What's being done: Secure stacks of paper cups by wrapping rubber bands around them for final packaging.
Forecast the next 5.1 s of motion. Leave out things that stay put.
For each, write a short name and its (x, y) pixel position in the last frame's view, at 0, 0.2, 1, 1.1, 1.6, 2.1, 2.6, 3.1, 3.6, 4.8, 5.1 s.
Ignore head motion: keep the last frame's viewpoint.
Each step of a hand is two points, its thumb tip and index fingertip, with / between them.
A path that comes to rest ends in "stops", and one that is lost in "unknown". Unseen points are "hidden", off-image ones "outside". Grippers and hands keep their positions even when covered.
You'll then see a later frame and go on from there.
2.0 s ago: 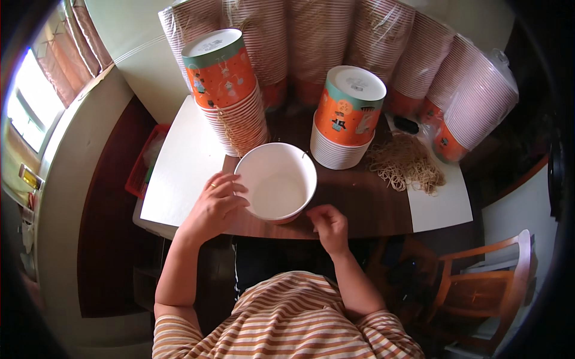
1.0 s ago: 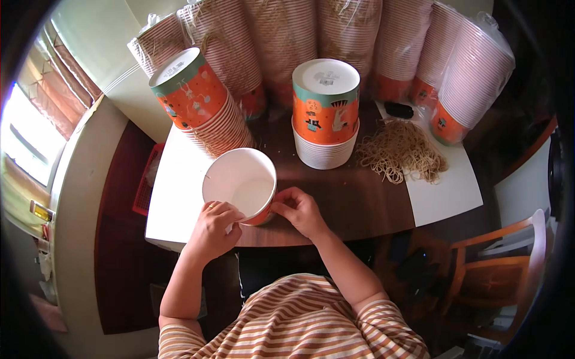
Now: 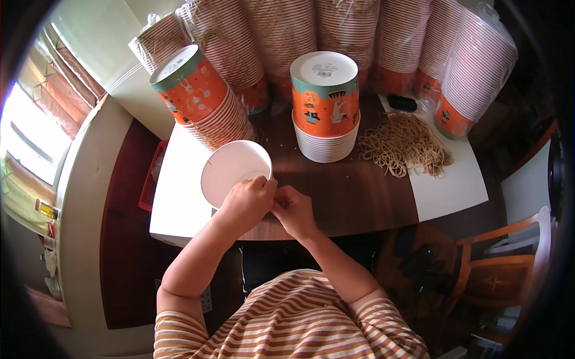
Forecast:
orange and green paper cup: (236, 175) (237, 175) (252, 170) (259, 161) (210, 21) (168, 71) (176, 81) (183, 85) stops
orange and green paper cup: (324, 94) (324, 94) (324, 94) (324, 94) (324, 94) (324, 94) (324, 94) (324, 94) (324, 94) (318, 45) (347, 18)
left hand: (268, 197)/(270, 189) (269, 199)/(274, 181) (239, 202)/(235, 194) (242, 206)/(238, 198) (226, 177)/(211, 162) (233, 177)/(226, 169) (235, 177)/(229, 171) (235, 178)/(230, 173) unknown
right hand: (267, 201)/(273, 197) (267, 202)/(272, 195) (279, 209)/(290, 189) (289, 202)/(301, 185) (286, 37)/(289, 19) (195, 34)/(190, 36) (194, 47)/(193, 50) (198, 57)/(200, 59) (217, 62)/(200, 56) (332, 21)/(343, 14) (425, 55)/(428, 54)

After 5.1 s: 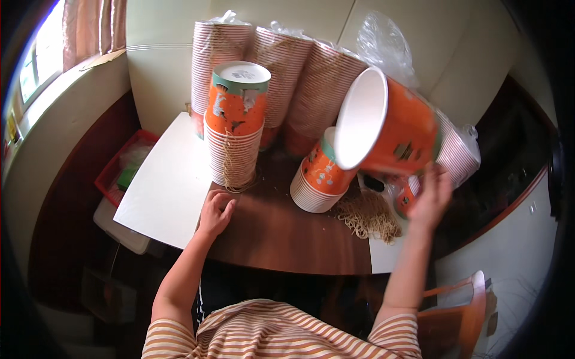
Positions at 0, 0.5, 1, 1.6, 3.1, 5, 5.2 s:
orange and green paper cup: (388, 123) (281, 225) (285, 229) (290, 228) (290, 228) (298, 233) (301, 232)
piece of tan twine: hidden hidden (369, 210) (413, 173) (308, 273) (316, 260) (324, 228)
left hand: (233, 201)/(231, 197) (248, 215)/(256, 196) (252, 219)/(254, 204) (266, 218)/(266, 205) (307, 279)/(306, 277) (264, 216)/(269, 205) (260, 217)/(263, 216)
right hand: (425, 167)/(426, 166) (346, 229)/(348, 228) (367, 207)/(367, 211) (452, 143)/(444, 143) (317, 287)/(321, 250) (292, 214)/(293, 216) (276, 216)/(279, 219)

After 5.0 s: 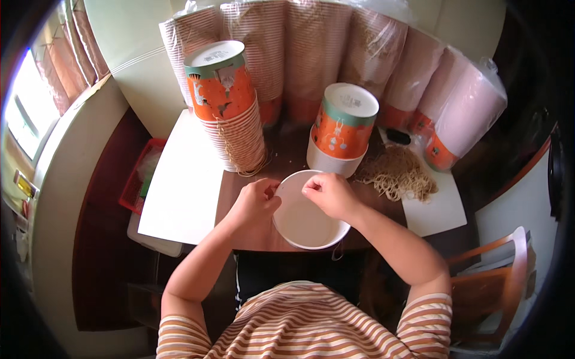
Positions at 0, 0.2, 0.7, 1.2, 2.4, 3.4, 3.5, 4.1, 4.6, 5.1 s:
piece of tan twine: (340, 235) (345, 197) (341, 198) (341, 197) (288, 216) (293, 240) (293, 240) (291, 241) (294, 247) (295, 236)
left hand: (275, 197)/(279, 183) (270, 199)/(275, 197) (267, 196)/(272, 194) (268, 195)/(273, 191) (252, 221)/(254, 222) (284, 258)/(285, 255) (285, 254)/(285, 251) (290, 246)/(291, 249) (287, 249)/(289, 234) (286, 241)/(285, 237)
right hand: (305, 189)/(307, 191) (289, 194)/(293, 196) (286, 194)/(291, 197) (285, 192)/(289, 195) (311, 254)/(308, 250) (294, 253)/(296, 250) (295, 254)/(297, 252) (298, 262)/(301, 258) (297, 263)/(300, 260) (303, 247)/(305, 244)

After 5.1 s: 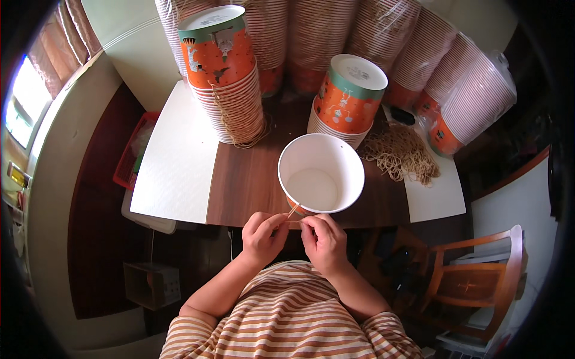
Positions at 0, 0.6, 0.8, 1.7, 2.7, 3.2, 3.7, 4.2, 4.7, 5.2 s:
piece of tan twine: (295, 215) (287, 218) stops
left hand: (284, 219)/(284, 215) (283, 222)/(285, 226) (286, 223)/(287, 226) (282, 229)/(281, 222) (273, 224)/(273, 223) (282, 225)/(282, 217) (277, 224)/(274, 222) (279, 222)/(277, 222) (273, 226)/(276, 227) (275, 229)/(277, 230)
right hand: (302, 226)/(305, 223) (292, 219)/(285, 217) (293, 222)/(287, 219) (292, 220)/(285, 219) (288, 222)/(283, 219) (288, 221)/(286, 219) (291, 218)/(291, 217) (288, 220)/(289, 218) (289, 219)/(287, 219) (282, 219)/(281, 220)

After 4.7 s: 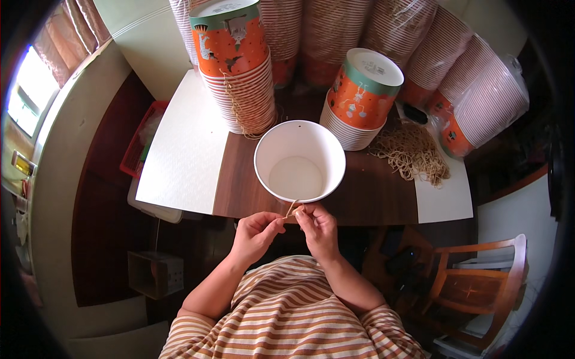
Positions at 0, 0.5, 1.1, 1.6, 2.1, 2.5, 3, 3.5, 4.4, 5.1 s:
piece of tan twine: (290, 212) (291, 213) (292, 214) (294, 214) (293, 221) (294, 224) (297, 226) (297, 223) (324, 216) (317, 230)
left hand: (281, 219)/(284, 221) (284, 223)/(284, 224) (285, 229)/(288, 230) (286, 230)/(289, 231) (287, 234)/(289, 237) (287, 237)/(290, 240) (290, 239)/(292, 242) unknown
right hand: (298, 213)/(296, 213) (291, 213)/(290, 214) (290, 225)/(287, 224) (292, 223)/(288, 221) (297, 210)/(293, 206) (298, 207)/(295, 207) (303, 200)/(298, 205) (304, 193)/(299, 202) (286, 256)/(288, 230) (316, 230)/(322, 229)

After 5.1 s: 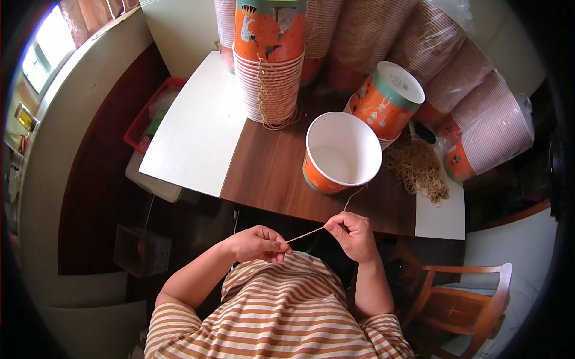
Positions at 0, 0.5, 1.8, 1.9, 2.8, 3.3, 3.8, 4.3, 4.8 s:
orange and green paper cup: (341, 153) (341, 153) (341, 153) (341, 153) (341, 153) (341, 153) (341, 153) (341, 181) (342, 184)
piece of tan twine: (323, 227) (324, 215) (334, 215) (334, 215) (341, 209) (349, 205) (352, 213) (338, 184) (311, 179)
left hand: (284, 243)/(290, 250) (297, 249)/(298, 257) (296, 242)/(299, 251) (296, 240)/(299, 251) (299, 241)/(300, 237) (299, 237)/(304, 234) (322, 122)/(317, 105) (305, 177)/(306, 168) (290, 182)/(293, 177)
right hand: (325, 226)/(329, 226) (292, 258)/(289, 227) (307, 246)/(306, 242) (308, 246)/(306, 242) (309, 240)/(311, 237) (311, 237)/(314, 232) (329, 213)/(333, 211) (338, 183)/(339, 182) (316, 177)/(316, 177)

